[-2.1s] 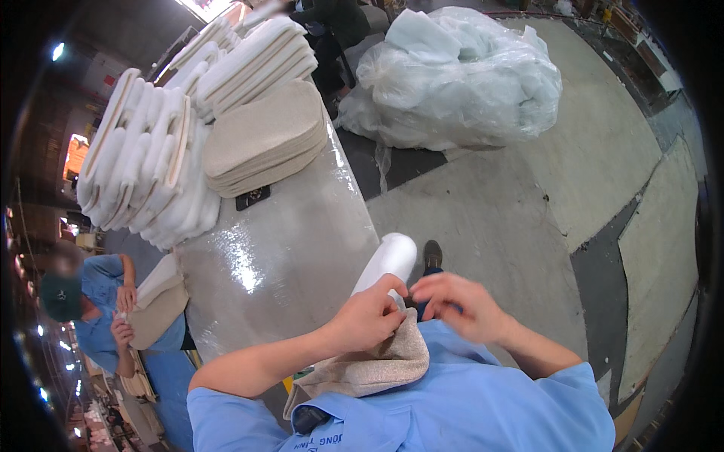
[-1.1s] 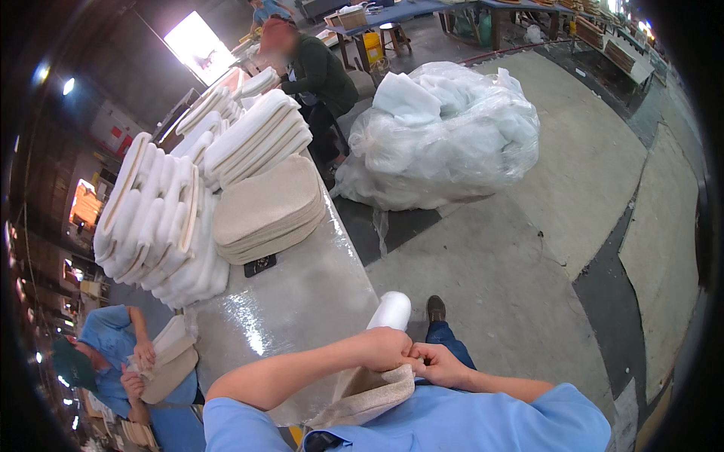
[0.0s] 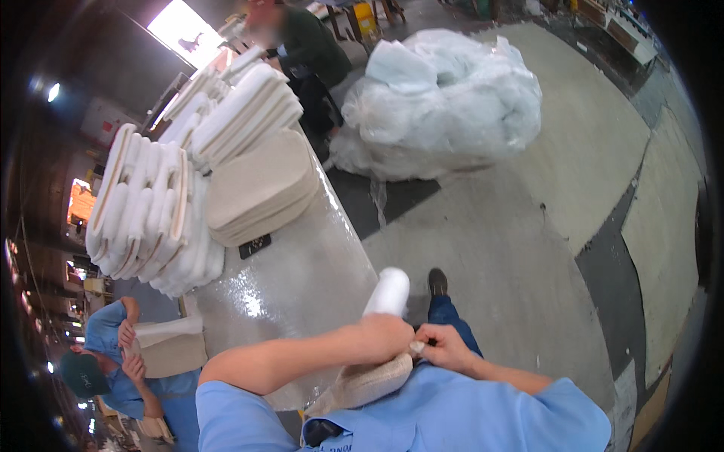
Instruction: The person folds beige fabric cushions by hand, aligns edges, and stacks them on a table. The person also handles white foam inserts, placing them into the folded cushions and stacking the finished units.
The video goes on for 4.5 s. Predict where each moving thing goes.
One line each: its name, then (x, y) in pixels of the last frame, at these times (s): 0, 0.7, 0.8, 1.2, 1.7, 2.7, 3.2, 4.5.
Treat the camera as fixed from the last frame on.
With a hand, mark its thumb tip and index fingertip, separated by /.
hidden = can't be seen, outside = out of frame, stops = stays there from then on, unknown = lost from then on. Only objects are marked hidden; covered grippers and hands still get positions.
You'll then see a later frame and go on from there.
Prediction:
beige fabric cushion cover: (364, 384) (355, 387) (356, 383) (355, 360) (357, 332) (365, 338) (373, 335) (402, 337)
white foam insert: (386, 299) (387, 299) (387, 298) (399, 292) (393, 269) hidden hidden hidden
left hand: (405, 356)/(391, 349) (413, 350)/(400, 340) (412, 349)/(403, 340) (410, 324)/(400, 311) (401, 280)/(395, 286) (396, 284)/(399, 291) (394, 283)/(395, 298) (408, 276)/(405, 291)
right hand: (410, 349)/(413, 349) (406, 347)/(405, 343) (405, 350)/(402, 344) (405, 330)/(404, 320) (399, 292)/(402, 291) (402, 287)/(397, 294) (397, 289)/(394, 299) (407, 274)/(396, 290)

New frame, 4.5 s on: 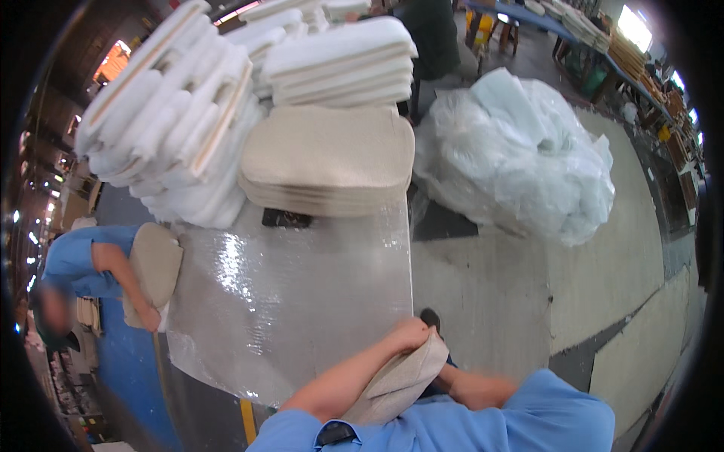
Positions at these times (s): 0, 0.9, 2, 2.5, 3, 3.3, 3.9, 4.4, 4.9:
beige fabric cushion cover: (402, 382) (391, 380) (386, 381) (381, 390) (366, 390) (339, 324) (381, 361) (377, 365) (408, 376)
white foam insert: hidden (412, 340) (407, 338) (424, 332) (303, 406) (324, 391) (374, 349) (418, 306) (425, 320)
left hand: (440, 332)/(426, 341) (388, 341)/(387, 347) (356, 362)/(351, 364) (349, 451)/(348, 438) (379, 403)/(367, 390) (327, 347)/(318, 328) (374, 378)/(378, 364) (384, 330)/(393, 332) (395, 325)/(397, 334)
right hand: (434, 323)/(416, 333) (437, 319)/(418, 330) (429, 317)/(405, 326) (350, 350)/(354, 340) (344, 372)/(353, 356) (343, 312)/(336, 319) (386, 369)/(380, 366) (428, 315)/(414, 315) (430, 333)/(414, 338)

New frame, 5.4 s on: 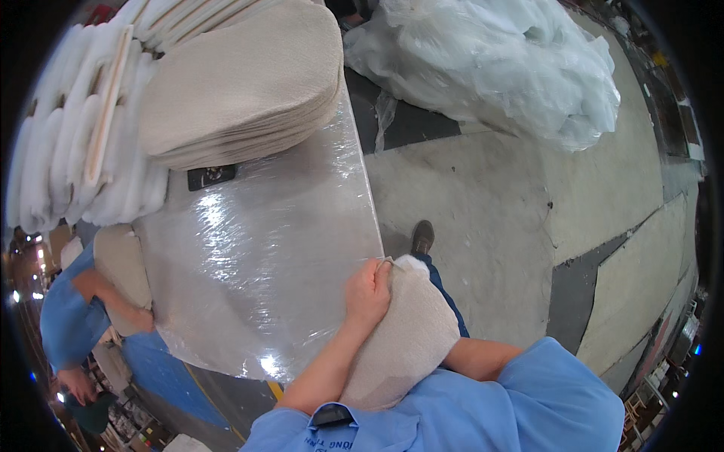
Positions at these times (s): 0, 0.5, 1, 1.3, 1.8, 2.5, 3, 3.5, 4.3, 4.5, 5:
beige fabric cushion cover: (405, 336) (401, 336) (416, 342) (420, 344) (422, 344) (419, 343) (391, 338) (372, 335) (360, 337) (281, 301) (360, 341)
white foam insert: (411, 264) hidden hidden hidden hidden hidden hidden hidden (257, 329) (146, 223) (398, 256)
left hand: (386, 263)/(383, 271) (390, 269)/(384, 273) (415, 271)/(410, 275) (434, 272)/(421, 280) (430, 265)/(419, 273) (429, 269)/(420, 270) (410, 291)/(413, 272) (375, 322)/(379, 303) (308, 356)/(310, 336) (268, 310)/(282, 283) (338, 301)/(355, 296)
right hand: (399, 293)/(389, 296) (408, 259)/(406, 254) (429, 272)/(436, 272) (438, 273)/(442, 273) (427, 265)/(428, 270) (422, 274)/(414, 277) (413, 273)/(408, 276) (408, 269)/(403, 270) (426, 302)/(422, 277) (383, 312)/(371, 281) (407, 307)/(403, 298)

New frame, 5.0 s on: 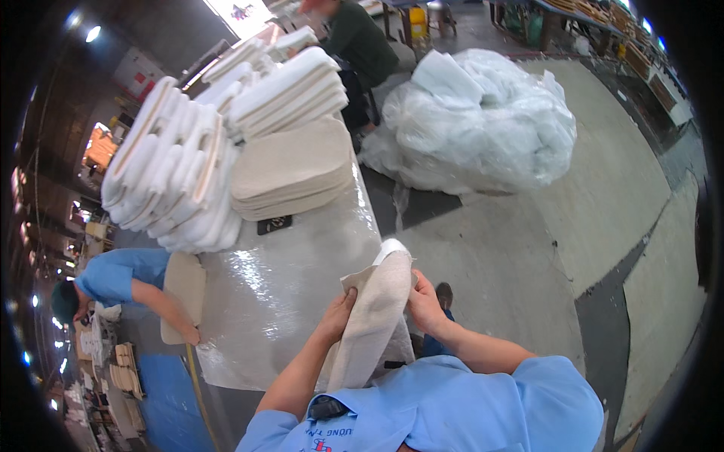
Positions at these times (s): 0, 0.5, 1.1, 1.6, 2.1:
beige fabric cushion cover: (371, 320) (396, 339) (409, 332) (396, 342) (394, 334)
white foam insert: (390, 250) (422, 283) (425, 286) (425, 273) (425, 278)
left hand: (355, 288)/(369, 294) (391, 293)/(385, 299) (393, 281)/(390, 284) (371, 312)/(367, 319) (365, 304)/(362, 306)
right hand: (399, 279)/(396, 275) (431, 305)/(422, 299) (414, 293)/(400, 292) (424, 291)/(409, 292) (432, 293)/(420, 292)

